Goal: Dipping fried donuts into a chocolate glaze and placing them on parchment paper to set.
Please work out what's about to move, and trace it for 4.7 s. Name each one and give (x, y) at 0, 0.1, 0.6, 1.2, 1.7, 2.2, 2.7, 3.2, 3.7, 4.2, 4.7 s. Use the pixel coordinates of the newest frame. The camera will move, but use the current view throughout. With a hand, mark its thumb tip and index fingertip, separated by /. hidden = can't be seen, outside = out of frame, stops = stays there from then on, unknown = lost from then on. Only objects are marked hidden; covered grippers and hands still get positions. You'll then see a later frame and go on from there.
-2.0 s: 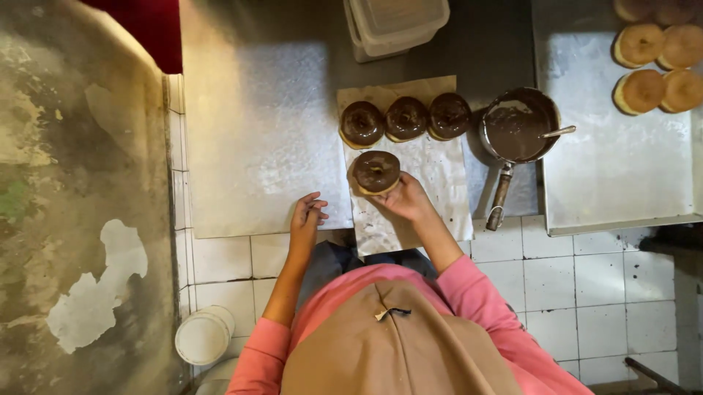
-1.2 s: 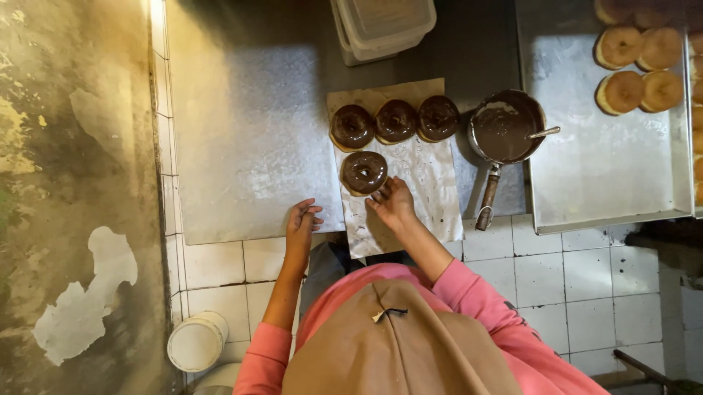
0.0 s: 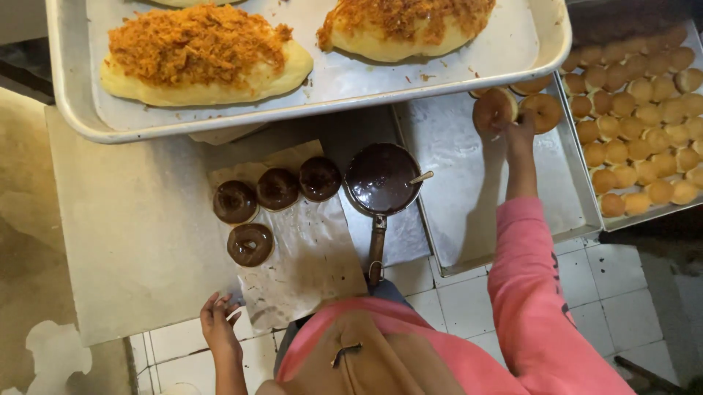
ring donut: (495, 110) (477, 129) (479, 135) (511, 172) (406, 152) (378, 164) (389, 169) (408, 171) (417, 175) (406, 174) (303, 232)
left hand: (218, 305)/(216, 295) (217, 301)/(215, 291) (214, 294)/(213, 283) (237, 174)/(222, 149) (224, 120)/(215, 111) (203, 124)/(180, 123) outside outside (373, 365)/(386, 313) (309, 335)/(323, 295) (282, 325)/(295, 296)
right hand: (501, 122)/(508, 114) (484, 140)/(493, 124) (466, 134)/(489, 118) (543, 170)/(520, 161) (418, 146)/(420, 128) (369, 176)/(394, 149) (385, 179)/(395, 160) (397, 171)/(414, 142) (446, 171)/(425, 163) (433, 174)/(412, 163) (325, 226)/(314, 225)

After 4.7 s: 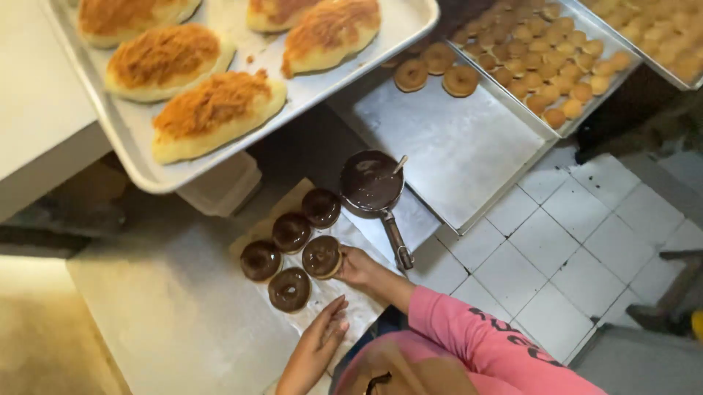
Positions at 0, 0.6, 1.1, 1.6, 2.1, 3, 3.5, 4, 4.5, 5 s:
ring donut: (322, 257) (294, 267) stops
ring donut: (460, 80) (460, 80) (460, 80) (460, 80) (460, 80) (460, 80) (460, 80) (460, 80) (462, 100) (443, 140)
left hand: (347, 326)/(345, 299) (414, 298)/(416, 280) (565, 273)/(564, 262) (529, 159)/(523, 151) (506, 186)/(495, 185) (543, 202)/(531, 201) (507, 256)/(494, 251) (498, 375)/(484, 371) (341, 307)/(328, 315) (312, 276)/(283, 289)
right hand: (338, 241)/(328, 245) (375, 288)/(353, 289) (605, 208)/(593, 200) (628, 14)/(613, 15) outside outside (515, 24)/(507, 22) (408, 71)/(410, 64) (445, 73)/(444, 73) (469, 105)/(431, 108)

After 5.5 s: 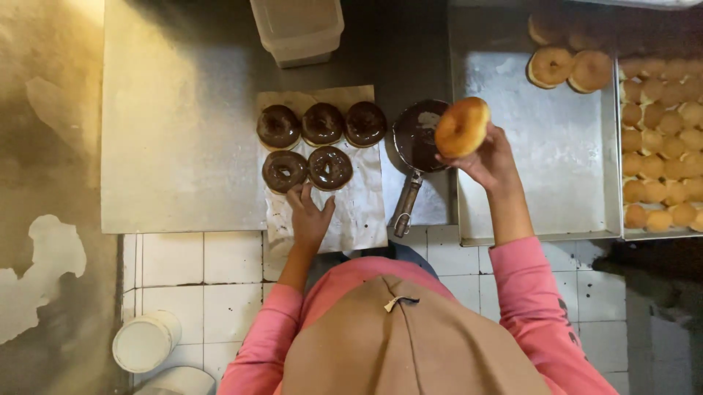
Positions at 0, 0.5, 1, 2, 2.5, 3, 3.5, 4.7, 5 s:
ring donut: (461, 127) (428, 131) (445, 119) (458, 121) (401, 173) (389, 171) (386, 169) (385, 153) (385, 153)
ring donut: (549, 67) (549, 67) (549, 67) (549, 67) (549, 67) (549, 67) (549, 67) (550, 61) (556, 53)
left hand: (332, 199)/(310, 181) (287, 217)/(262, 205) (274, 214)/(242, 204) (285, 215)/(265, 203) (338, 203)/(346, 189) (331, 204)/(340, 188) (329, 202)/(337, 187) (295, 242)/(299, 232) (289, 247)/(291, 238)
right hand: (487, 126)/(470, 111) (411, 135)/(438, 123) (434, 123)/(450, 95) (481, 129)/(464, 119) (421, 181)/(403, 170) (406, 176)/(393, 172) (417, 180)/(402, 176) (554, 69)/(554, 65) (554, 52)/(565, 53)

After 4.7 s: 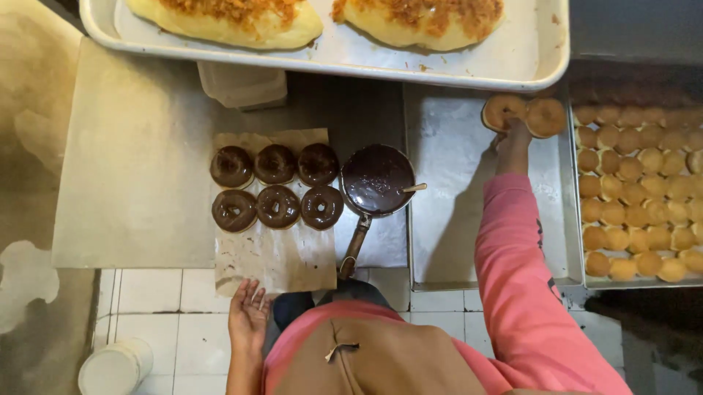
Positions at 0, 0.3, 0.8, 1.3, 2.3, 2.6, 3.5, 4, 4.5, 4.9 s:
ring donut: (504, 112) (506, 106) (464, 121) (477, 125) (375, 186) (375, 187) (383, 189) (404, 181) (330, 205) (249, 248)
left hand: (241, 292)/(248, 280) (237, 296)/(241, 285) (241, 290)/(246, 278) (234, 285)/(238, 278) (214, 261)/(219, 252) (213, 260)/(216, 251) (216, 260)/(220, 253) (213, 258)/(216, 250) (219, 263)/(225, 254) (220, 263)/(227, 256)
right hand: (512, 118)/(512, 113) (509, 103)/(519, 105) (450, 118)/(481, 112) (508, 107)/(490, 112) (377, 188)/(402, 167) (377, 187)/(403, 165) (406, 167)/(424, 151) (457, 170)/(437, 162) (387, 198)/(372, 193) (299, 241)/(286, 240)

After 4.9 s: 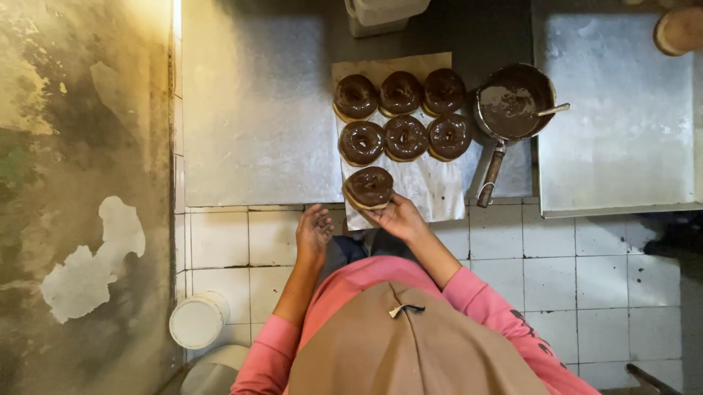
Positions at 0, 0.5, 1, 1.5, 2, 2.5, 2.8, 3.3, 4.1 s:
ring donut: (680, 31) (680, 31) (680, 31) (680, 31) (638, 60) (625, 67) (623, 64) (530, 102) (537, 90)
left hand: (314, 212)/(318, 205) (330, 208)/(337, 208) (328, 215)/(333, 215) (306, 245)/(308, 243) (324, 269)/(320, 266) (342, 245)/(343, 242) (337, 243)/(327, 238) (307, 237)/(293, 233) (270, 232)/(258, 226)
right hand: (390, 189)/(375, 188) (403, 198)/(386, 198) (405, 206)/(392, 208) (617, 104)/(611, 99) (637, 67)/(635, 70) (587, 82)/(614, 56) (614, 67)/(619, 48) (501, 125)/(511, 89) (525, 94)/(539, 70)

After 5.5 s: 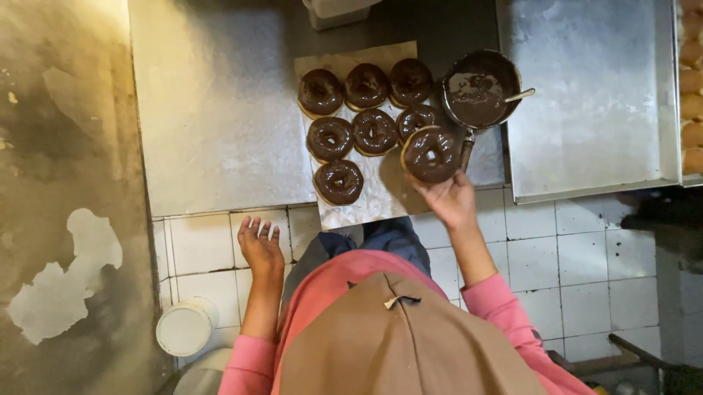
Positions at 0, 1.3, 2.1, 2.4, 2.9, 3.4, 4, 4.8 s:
ring donut: (431, 155) (377, 186) (359, 180) stops
ring donut: hidden hidden hidden hidden hidden hidden (555, 44) (470, 101)
left hand: (255, 226)/(247, 218) (310, 219)/(317, 216) (290, 217)/(293, 209) (285, 231)/(283, 225) (331, 254)/(316, 252) (337, 239)/(323, 234) (341, 219)/(333, 209) (274, 230)/(266, 222)
right hand: (455, 166)/(437, 150) (414, 200)/(394, 203) (467, 165)/(446, 163) (565, 41)/(557, 38) (542, 1)/(533, 10) (536, 14)/(544, 16) (571, 32)/(556, 35) (455, 106)/(478, 84)

